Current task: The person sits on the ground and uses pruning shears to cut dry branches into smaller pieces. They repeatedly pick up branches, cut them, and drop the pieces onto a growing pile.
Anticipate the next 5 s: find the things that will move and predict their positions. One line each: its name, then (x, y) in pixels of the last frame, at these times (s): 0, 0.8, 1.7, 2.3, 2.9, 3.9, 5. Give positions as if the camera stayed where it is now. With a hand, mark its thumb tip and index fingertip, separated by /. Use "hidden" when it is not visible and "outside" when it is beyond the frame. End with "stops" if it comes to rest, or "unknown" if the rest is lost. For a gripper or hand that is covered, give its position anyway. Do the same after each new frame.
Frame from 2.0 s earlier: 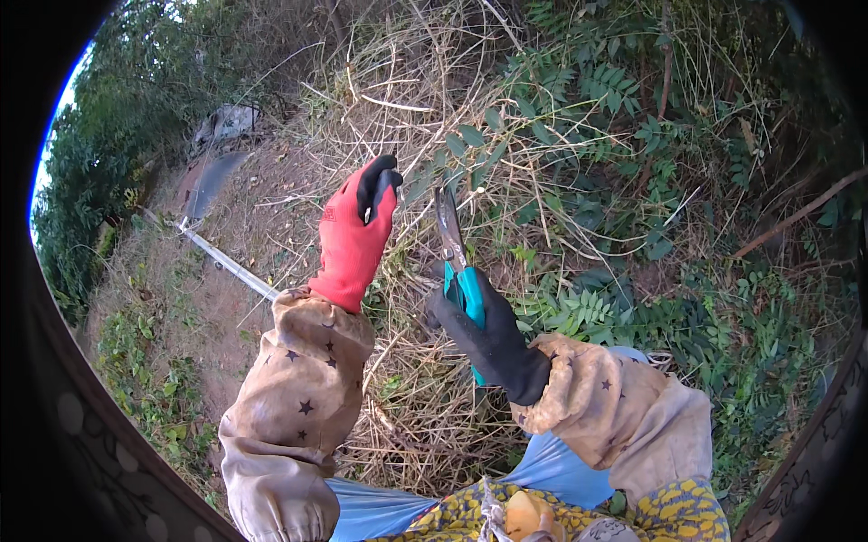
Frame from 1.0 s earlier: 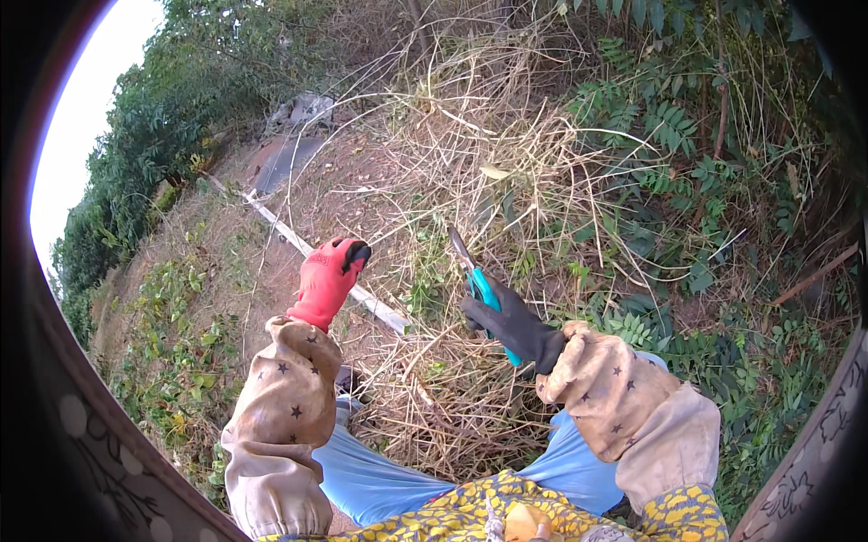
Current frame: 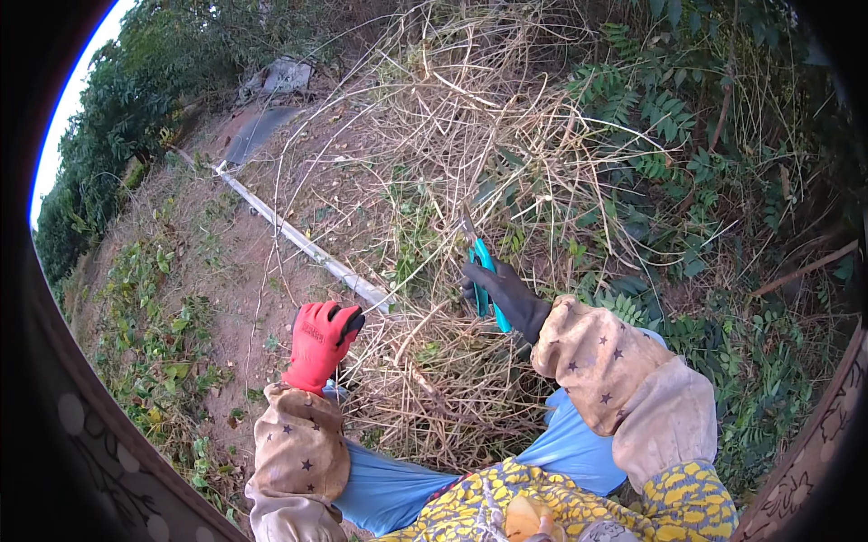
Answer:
teal-handled pruning shears: (479, 253) (474, 279) (440, 319) (387, 315) (416, 338) (438, 253) (444, 273)
long curved dry branch: (418, 268) (397, 290) (304, 234) (348, 212) (370, 218) (369, 247) (421, 313)
left hand: (352, 333)/(355, 308) (324, 349)/(325, 328) (372, 335)/(371, 317) (435, 375)/(438, 358) (386, 282)/(384, 264) (386, 287)/(412, 309) (408, 339)/(399, 333)
right hand: (464, 264)/(468, 273) (462, 285)/(469, 295) (437, 340)/(445, 344) (394, 344)/(392, 307) (434, 352)/(430, 327) (434, 270)/(431, 275) (439, 298)/(451, 282)

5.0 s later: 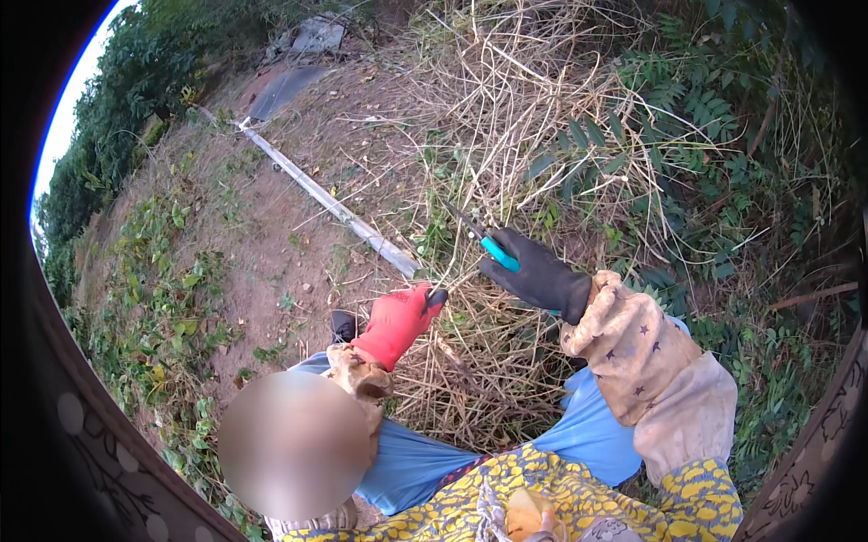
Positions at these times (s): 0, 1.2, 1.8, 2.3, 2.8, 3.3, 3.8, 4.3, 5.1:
teal-handled pruning shears: (487, 241) (519, 251) (501, 234) (545, 247) (529, 244) (518, 217) (511, 265) (578, 248) (578, 241)
thin forked dry branch: hidden (457, 190) (446, 209) (426, 208) (465, 287) (462, 281) (456, 296) hidden hidden
branch with green leaves: (576, 149) (576, 149) (576, 149) (576, 149) (576, 149) (576, 149) (576, 149) (576, 149) (546, 154)
left hand: (438, 309)/(429, 301) (439, 221)/(450, 233) (459, 250)/(465, 262) (404, 253)/(409, 255) (418, 325)/(416, 314) (438, 344)/(432, 332) (432, 387)/(426, 347) (554, 198)/(551, 146) (510, 205)/(510, 227)
right hand: (480, 268)/(492, 251) (509, 275)/(516, 272) (492, 254)/(499, 257) (529, 259)/(530, 269) (516, 256)/(518, 263) (503, 230)/(507, 242) (505, 290)/(511, 282) (563, 270)/(569, 243) (567, 259)/(576, 252)

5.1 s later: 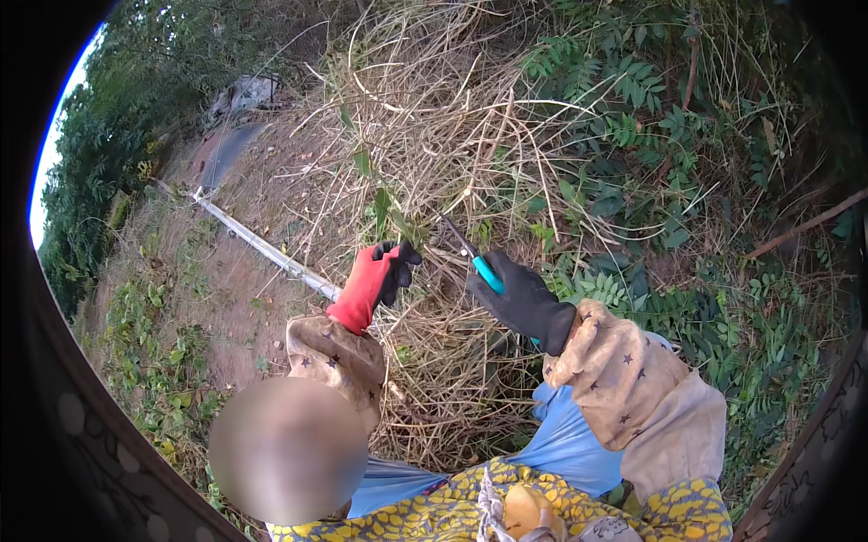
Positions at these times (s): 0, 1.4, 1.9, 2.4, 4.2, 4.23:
teal-handled pruning shears: (477, 262) (441, 290) (418, 331) (413, 354) (478, 329) (473, 332)
branch with green leaves: (382, 201) (343, 299) (335, 328) (353, 361) (398, 358) (398, 358)
left hand: (403, 243)/(412, 262) (354, 346)/(374, 357) (357, 378)/(370, 377) (356, 407)/(380, 409) (398, 419)/(374, 388) (395, 425)/(374, 395)
right hand: (466, 284)/(480, 273) (429, 303)/(441, 313) (417, 353)/(435, 338) (416, 378)/(423, 364) (493, 346)/(498, 316) (492, 349)/(496, 319)

